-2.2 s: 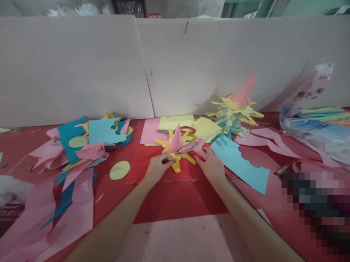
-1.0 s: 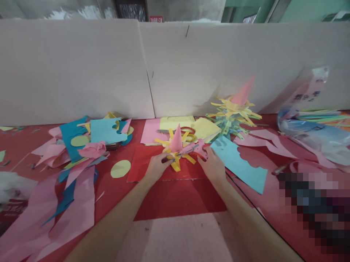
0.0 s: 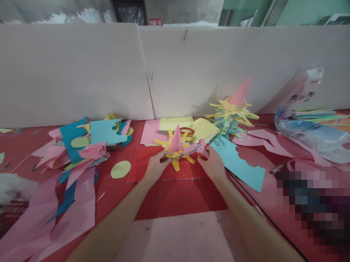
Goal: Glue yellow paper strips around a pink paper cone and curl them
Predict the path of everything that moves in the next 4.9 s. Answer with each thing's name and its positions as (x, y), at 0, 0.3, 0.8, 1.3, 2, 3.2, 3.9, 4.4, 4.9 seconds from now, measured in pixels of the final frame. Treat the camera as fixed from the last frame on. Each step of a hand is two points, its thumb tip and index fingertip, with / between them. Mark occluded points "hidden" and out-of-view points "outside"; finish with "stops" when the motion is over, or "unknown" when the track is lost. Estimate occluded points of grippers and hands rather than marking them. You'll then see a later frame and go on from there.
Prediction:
pink hot glue gun: (197, 147) (203, 145) (203, 145) (203, 144) (204, 144) (203, 144) (209, 142) (210, 141) (211, 140)
left hand: (171, 159)/(172, 155) (173, 160)/(172, 148) (175, 164)/(175, 152) (177, 164)/(177, 154) (185, 172)/(179, 155) (189, 175)/(181, 156) (170, 119)/(170, 117) (176, 130)/(175, 130) (174, 130)/(175, 128)
right hand: (199, 156)/(203, 150) (201, 153)/(207, 149) (201, 153)/(207, 149) (201, 152)/(207, 149) (202, 152)/(207, 149) (201, 152)/(207, 147) (205, 149)/(210, 147) (207, 148)/(212, 148) (208, 147)/(213, 147)

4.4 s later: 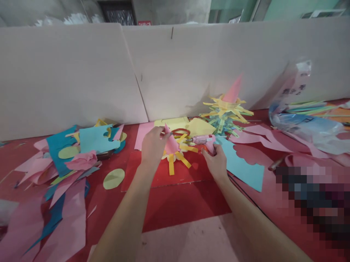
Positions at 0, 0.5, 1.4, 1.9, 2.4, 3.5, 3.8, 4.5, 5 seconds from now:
pink hot glue gun: (207, 141) (208, 140) (207, 140) (205, 142) (200, 145) (195, 148) stops
left hand: (169, 133)/(169, 133) (167, 133)/(169, 131) (170, 142)/(169, 134) (173, 158)/(168, 161) (177, 160)/(168, 161) (169, 159)/(169, 158) (176, 158)/(168, 157) (172, 160)/(169, 157) (167, 161)/(168, 161)
right hand: (203, 149)/(209, 148) (204, 148)/(210, 147) (204, 148)/(210, 147) (202, 149)/(208, 147) (199, 153)/(205, 148) (196, 155)/(202, 148) stops

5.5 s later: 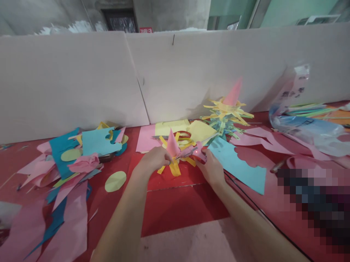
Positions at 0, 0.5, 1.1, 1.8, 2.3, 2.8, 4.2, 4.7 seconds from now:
pink hot glue gun: (195, 150) (194, 150) (194, 151) (193, 152) (194, 153) (197, 151) (207, 144) (206, 144)
left hand: (167, 163)/(172, 164) (164, 166)/(169, 166) (165, 165)/(168, 166) (164, 166)/(168, 166) (164, 165)/(168, 166) (165, 164)/(169, 165) (194, 178)/(180, 161) (194, 179)/(180, 162)
right hand: (196, 158)/(200, 153) (195, 157)/(199, 153) (197, 159)/(199, 153) (200, 160)/(199, 154) (201, 161)/(199, 154) (200, 159)/(203, 152) (204, 152)/(210, 147) (203, 153)/(209, 148)

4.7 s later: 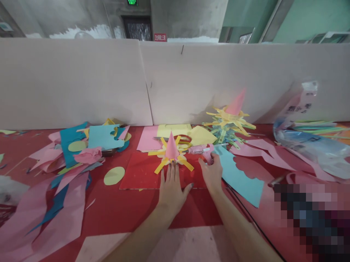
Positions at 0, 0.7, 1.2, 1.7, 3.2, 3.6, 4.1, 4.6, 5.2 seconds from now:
pink hot glue gun: (205, 150) (206, 150) (206, 149) (207, 149) (211, 148) (211, 148) (205, 149) (200, 152) (198, 152)
left hand: (189, 183)/(177, 165) (175, 174)/(176, 164) (166, 170)/(171, 163) (159, 164)/(160, 158) (171, 144)/(166, 140) (174, 148)/(169, 137) (166, 170)/(167, 165) (172, 173)/(167, 164) (169, 172)/(168, 165)

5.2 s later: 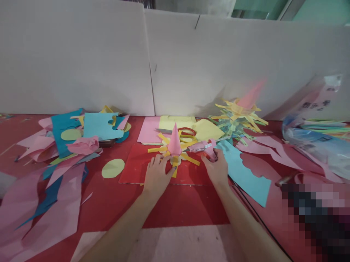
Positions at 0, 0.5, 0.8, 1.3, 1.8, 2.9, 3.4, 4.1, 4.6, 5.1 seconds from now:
pink hot glue gun: (206, 147) (207, 148) (207, 148) (207, 148) (200, 150) (232, 148) (241, 158) stops
left hand: (172, 167)/(171, 159) (174, 170)/(173, 168) (171, 167)/(172, 169) (168, 166)/(171, 168) (169, 167)/(170, 170) (171, 166)/(170, 168) (170, 164)/(170, 166) (169, 164)/(170, 166) (170, 166)/(173, 165) (171, 167)/(174, 166)
right hand: (203, 155)/(211, 149) (203, 155)/(210, 149) (203, 155)/(210, 150) (203, 155)/(210, 150) (200, 158)/(205, 150) (226, 151)/(238, 148) (191, 163)/(185, 157) (180, 173)/(176, 164) (181, 173)/(176, 165) (185, 167)/(178, 163)

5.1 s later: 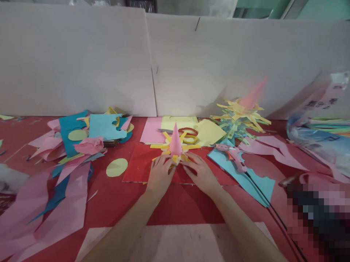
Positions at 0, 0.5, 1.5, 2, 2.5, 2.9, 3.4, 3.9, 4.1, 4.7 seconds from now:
pink paper cone with yellow strips: (176, 145) (173, 157) (173, 157) (173, 157) (173, 157) (173, 157) (173, 157) (173, 157) (173, 157) (180, 139)
red work board: (171, 163) (171, 163) (171, 163) (174, 171) (170, 187) (164, 184) stops
small white pen-like stick: hidden hidden hidden hidden hidden hidden (208, 137) (207, 164) (192, 152) (195, 140)
left hand: (173, 167)/(176, 165) (163, 161)/(165, 154) (158, 159)/(163, 154) (157, 164)/(151, 153) (154, 174)/(149, 161) stops
right hand: (186, 167)/(179, 163) (213, 155)/(210, 150) (245, 162)/(248, 156) (199, 176)/(200, 164) (205, 182)/(203, 172) (184, 145)/(185, 144) (204, 141)/(209, 137) (200, 155)/(199, 151) (181, 149)/(185, 138) (185, 133)/(190, 131)

